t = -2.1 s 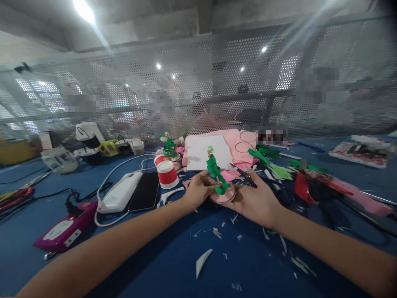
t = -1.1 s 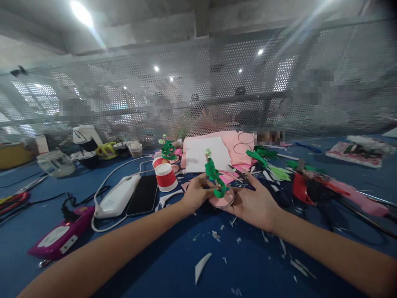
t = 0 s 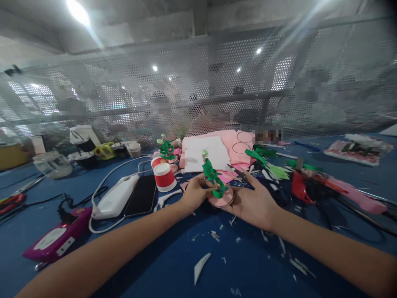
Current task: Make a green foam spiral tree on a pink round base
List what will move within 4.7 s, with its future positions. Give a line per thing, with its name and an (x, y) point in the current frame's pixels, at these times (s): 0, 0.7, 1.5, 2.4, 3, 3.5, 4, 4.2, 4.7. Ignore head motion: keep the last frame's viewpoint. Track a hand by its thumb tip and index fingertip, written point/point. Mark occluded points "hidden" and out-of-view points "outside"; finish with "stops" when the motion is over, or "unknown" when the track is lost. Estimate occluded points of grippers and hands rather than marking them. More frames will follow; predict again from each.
right hand: (241, 173)/(227, 181) (241, 172)/(222, 180) (241, 173)/(225, 181) (241, 173)/(225, 182) (241, 173)/(220, 180) stops

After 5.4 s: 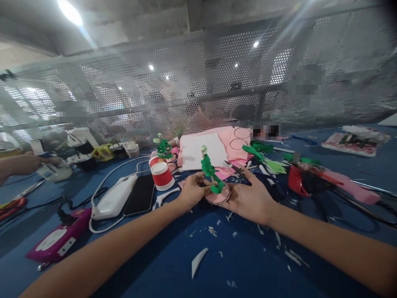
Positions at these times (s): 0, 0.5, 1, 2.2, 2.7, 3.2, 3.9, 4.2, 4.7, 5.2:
left hand: (217, 188)/(214, 180) (217, 189)/(215, 183) (216, 186)/(212, 172) (219, 187)/(213, 182) (219, 188)/(215, 183) (219, 188)/(214, 183) (219, 187)/(215, 180) stops

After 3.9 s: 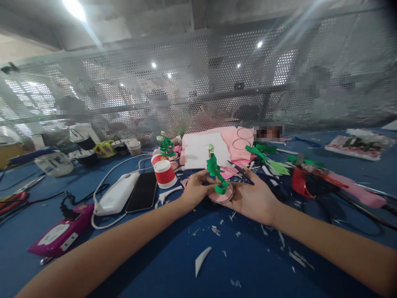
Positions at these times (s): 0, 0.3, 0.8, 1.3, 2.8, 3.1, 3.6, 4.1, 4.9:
right hand: (239, 169)/(221, 174) (239, 168)/(221, 174) (239, 169)/(220, 175) (240, 169)/(222, 175) (240, 168)/(230, 175) (239, 167)/(227, 178) (251, 167)/(246, 170) (250, 168)/(245, 169) (245, 172)/(243, 166)

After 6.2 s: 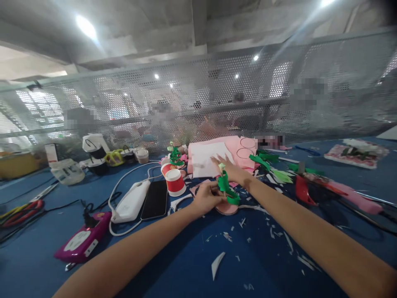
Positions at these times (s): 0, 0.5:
white paper sheet: (212, 159) (215, 141)
right hand: (217, 179)/(209, 164) (222, 155)/(219, 146)

